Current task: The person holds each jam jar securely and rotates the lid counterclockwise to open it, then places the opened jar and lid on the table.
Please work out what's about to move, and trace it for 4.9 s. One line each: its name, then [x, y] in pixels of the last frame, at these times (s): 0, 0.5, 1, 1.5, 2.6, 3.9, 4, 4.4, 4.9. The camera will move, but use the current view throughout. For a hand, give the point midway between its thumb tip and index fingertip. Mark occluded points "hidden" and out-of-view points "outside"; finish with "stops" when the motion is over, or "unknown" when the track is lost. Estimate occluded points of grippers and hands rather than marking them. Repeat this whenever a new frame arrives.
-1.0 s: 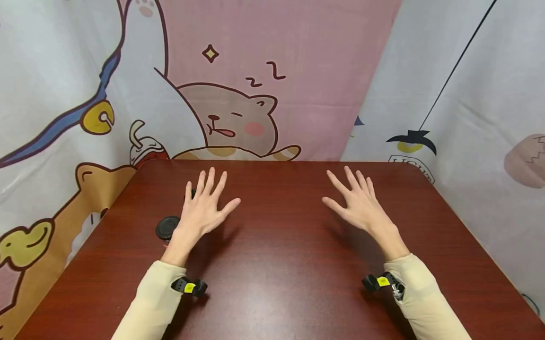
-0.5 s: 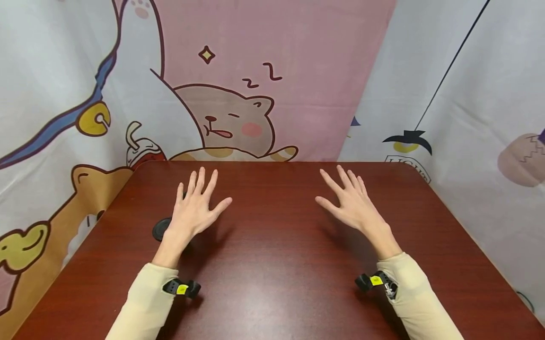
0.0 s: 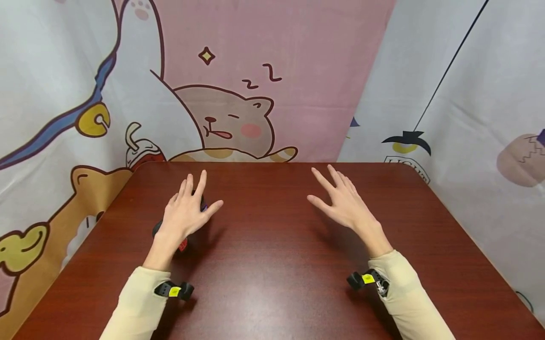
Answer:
glass jam jar with blue label: [203, 207] [203, 207] [202, 212] [207, 212] [225, 214] [226, 213] [225, 213] [226, 213] [229, 208]
small black lid with white inside: [202, 199] [202, 199] [198, 198] [204, 198] [221, 201] [229, 199] [230, 200] [231, 199] [237, 195]
left hand: [218, 187] [208, 189] [203, 197] [209, 203] [228, 209] [243, 214] stops
right hand: [318, 183] [311, 183] [303, 185] [295, 188] [277, 194] [237, 203] [235, 204] [236, 205] [239, 201]

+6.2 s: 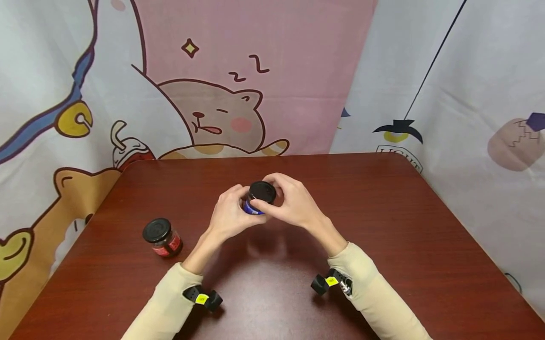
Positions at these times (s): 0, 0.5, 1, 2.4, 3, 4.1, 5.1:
glass jam jar with blue label: [255, 206] [263, 206] [266, 208] [270, 228] [269, 215] [268, 221] [265, 216]
small black lid with white inside: [262, 192] [271, 192] [274, 195] [274, 208] [277, 200] [276, 204] [276, 193]
left hand: [269, 209] [276, 210] [281, 214] [284, 230] [282, 221] [284, 224] [278, 220]
right hand: [264, 195] [272, 197] [273, 199] [273, 208] [276, 200] [275, 210] [277, 197]

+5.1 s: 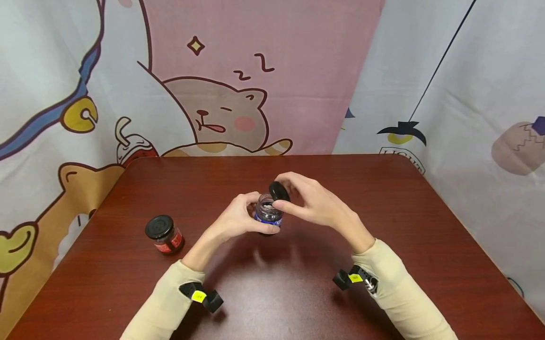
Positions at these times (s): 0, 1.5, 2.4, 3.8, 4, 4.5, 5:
glass jam jar with blue label: [268, 214] [247, 192] [241, 192] stops
small black lid with white inside: [279, 192] [276, 180] [268, 190] [261, 190] stops
left hand: [281, 219] [258, 193] [252, 193] [250, 190] [249, 190] [247, 185] [245, 178]
right hand: [281, 196] [280, 183] [272, 192] [269, 193] [269, 193] [269, 191] [268, 186]

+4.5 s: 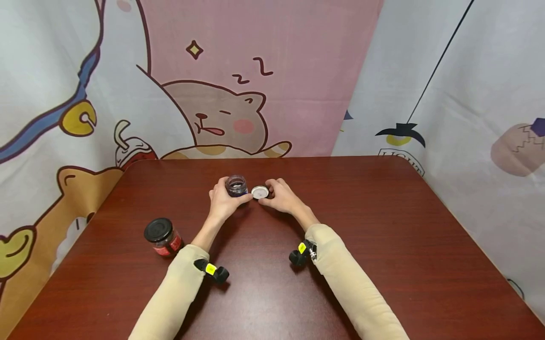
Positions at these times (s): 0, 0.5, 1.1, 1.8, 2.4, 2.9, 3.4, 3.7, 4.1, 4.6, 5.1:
wider black jar lid: [158, 230] [158, 230] [158, 230] [158, 230] [158, 230] [158, 230] [158, 230] [158, 230] [158, 230] [168, 232] [170, 232]
left hand: [246, 188] [244, 180] [238, 179] [227, 185] [210, 193] [191, 203] [175, 212] [165, 218] [167, 226] [178, 234] [184, 240]
right hand: [268, 193] [267, 188] [263, 183] [252, 189] [235, 198] [221, 208] [213, 208] [208, 211] [199, 218] [188, 226] [180, 232]

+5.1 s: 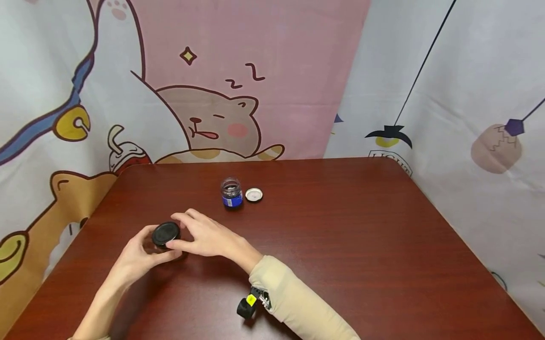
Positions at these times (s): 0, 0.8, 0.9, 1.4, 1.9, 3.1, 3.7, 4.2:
glass jam jar with red label: [167, 247] [167, 247] [166, 246] [173, 235] [188, 229] [223, 215] [244, 210] [256, 208]
wider black jar lid: [166, 233] [169, 233] [169, 231] [173, 223] [189, 214] [233, 200] [255, 196] [266, 196]
left hand: [179, 241] [185, 242] [185, 241] [187, 234] [201, 230] [240, 219] [258, 210] [270, 211]
right hand: [175, 233] [172, 239] [173, 238] [178, 227] [193, 220] [231, 205] [253, 200] [266, 199]

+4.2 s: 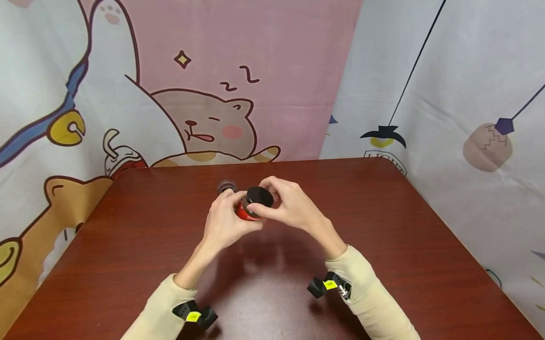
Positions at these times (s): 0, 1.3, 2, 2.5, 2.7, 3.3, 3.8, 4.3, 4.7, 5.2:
glass jam jar with red label: [250, 210] [257, 222] [257, 222] [255, 215] [256, 215] [256, 216] [257, 220] [255, 218] [251, 213] [245, 210]
wider black jar lid: [260, 197] [267, 205] [267, 208] [268, 203] [268, 203] [269, 206] [271, 211] [273, 203] [274, 199] [278, 197]
left hand: [265, 213] [274, 226] [273, 229] [270, 223] [270, 222] [270, 221] [274, 227] [270, 225] [264, 220] [259, 215]
right hand: [261, 201] [267, 208] [267, 203] [271, 200] [270, 203] [270, 210] [272, 214] [274, 205] [277, 202] [282, 200]

